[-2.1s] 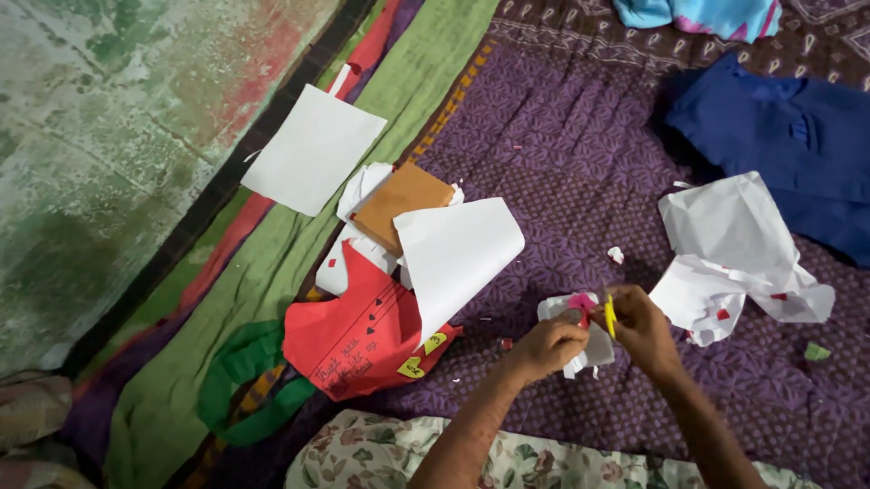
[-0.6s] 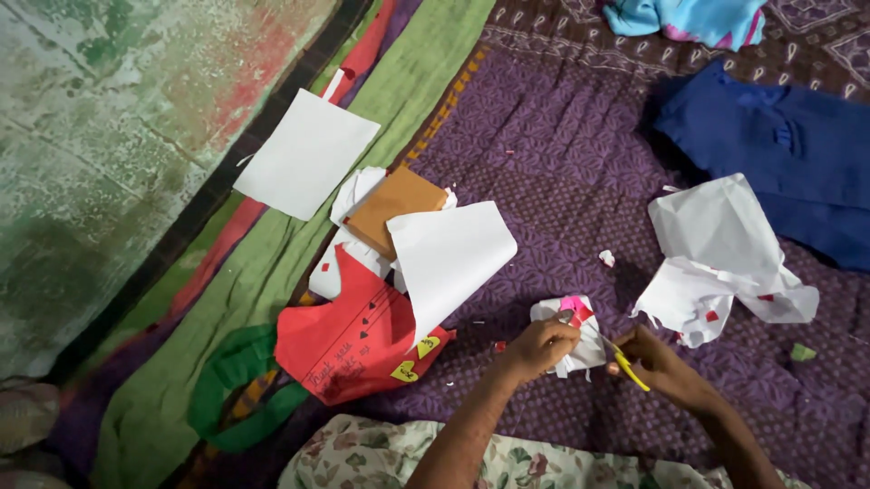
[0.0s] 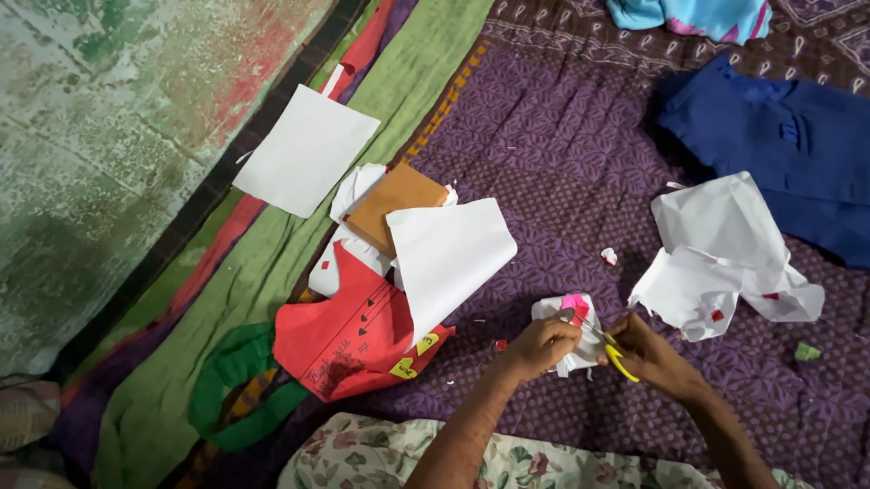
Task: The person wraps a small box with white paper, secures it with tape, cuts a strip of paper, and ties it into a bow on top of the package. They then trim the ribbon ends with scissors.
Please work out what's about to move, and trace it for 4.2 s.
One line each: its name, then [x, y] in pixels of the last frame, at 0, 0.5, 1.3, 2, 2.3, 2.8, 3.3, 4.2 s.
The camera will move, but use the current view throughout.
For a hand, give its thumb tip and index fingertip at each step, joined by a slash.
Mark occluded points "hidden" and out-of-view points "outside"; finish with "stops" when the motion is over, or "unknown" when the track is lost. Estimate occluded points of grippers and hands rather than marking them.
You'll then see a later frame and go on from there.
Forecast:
yellow-handled scissors: [612, 352] [616, 349] [620, 351] [620, 361] [626, 354] [703, 354] [651, 399] [651, 399]
left hand: [570, 343]/[573, 343] [575, 345]/[574, 348] [574, 345]/[573, 350] [574, 344]/[576, 347] [576, 346]/[581, 343] [575, 347]/[573, 351] [575, 344]/[573, 348] [580, 319]/[579, 323]
right hand: [610, 355]/[609, 339] [610, 359]/[614, 346] [603, 356]/[611, 346] [613, 363]/[618, 352] [626, 363]/[632, 336] [692, 351]/[701, 328] [648, 341]/[650, 338] [599, 296]/[591, 294]

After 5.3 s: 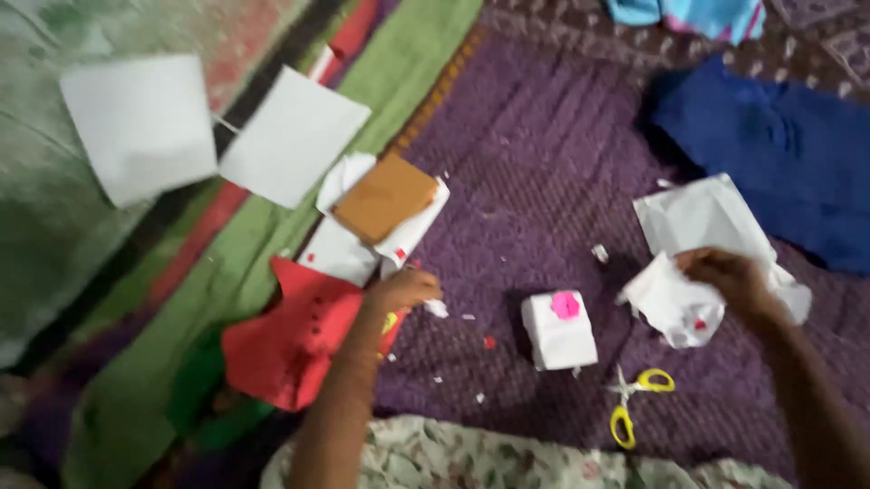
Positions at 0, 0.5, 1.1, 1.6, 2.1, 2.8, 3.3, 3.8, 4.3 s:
roll of red tape: hidden [482, 255] [507, 248] [492, 260] stops
white paper bow: [435, 307] [513, 284] [523, 260] [528, 284] [545, 270] [573, 263] [584, 270] [593, 276] [608, 282]
small piece of red tape: hidden hidden [527, 333] [547, 308] [569, 281] [594, 282] [581, 289] [588, 290] [595, 292]
left hand: [429, 298]/[435, 294] [505, 280]/[507, 283] [500, 263]/[516, 257] [516, 279]/[521, 280] [534, 279]/[526, 275] [562, 288]/[558, 287] [570, 294]/[570, 286] [575, 290]/[578, 285] [587, 296]/[589, 291]
right hand: [685, 266]/[675, 259] [583, 304]/[577, 264] [530, 333]/[513, 294] [525, 319]/[532, 297] [579, 286]/[573, 283] [594, 297]/[593, 294] [590, 300]/[592, 288] [598, 299]/[609, 287] [607, 299]/[607, 279]

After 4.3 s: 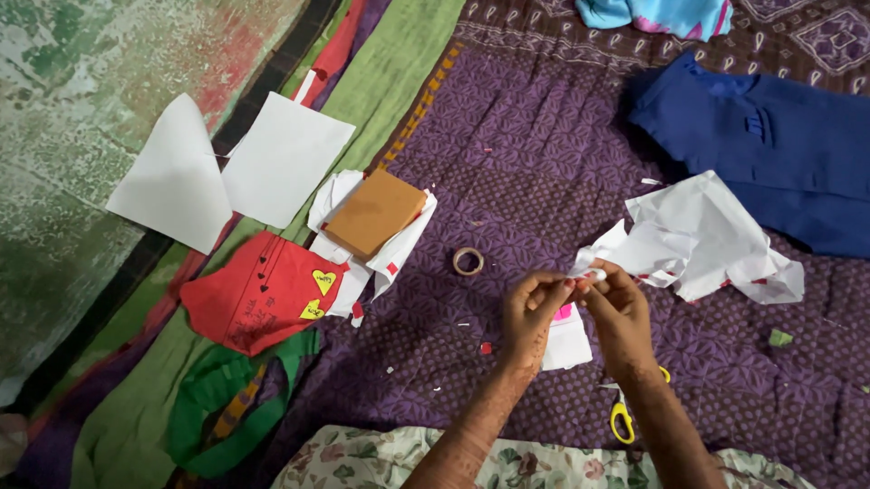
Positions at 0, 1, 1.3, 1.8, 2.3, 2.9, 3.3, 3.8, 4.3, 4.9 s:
white paper bow: [586, 270] [563, 258] [573, 262] [578, 261] [584, 269] [591, 274] [589, 282] [569, 285] [566, 289] [555, 312]
left hand: [566, 286]/[567, 281] [556, 277]/[559, 276] [568, 282]/[570, 280] [563, 280]/[568, 275] [573, 291]/[574, 289] [570, 291]/[573, 284] [579, 299]/[582, 288] [557, 296]/[557, 287] [554, 303]/[561, 288] [541, 318]/[547, 308]
right hand: [586, 287]/[585, 269] [583, 286]/[582, 276] [583, 281]/[583, 276] [587, 279]/[581, 274] [590, 284]/[603, 279] [585, 293]/[590, 291] [585, 301]/[593, 294] [611, 301]/[599, 289] [573, 308]/[576, 291] [568, 316]/[573, 289]

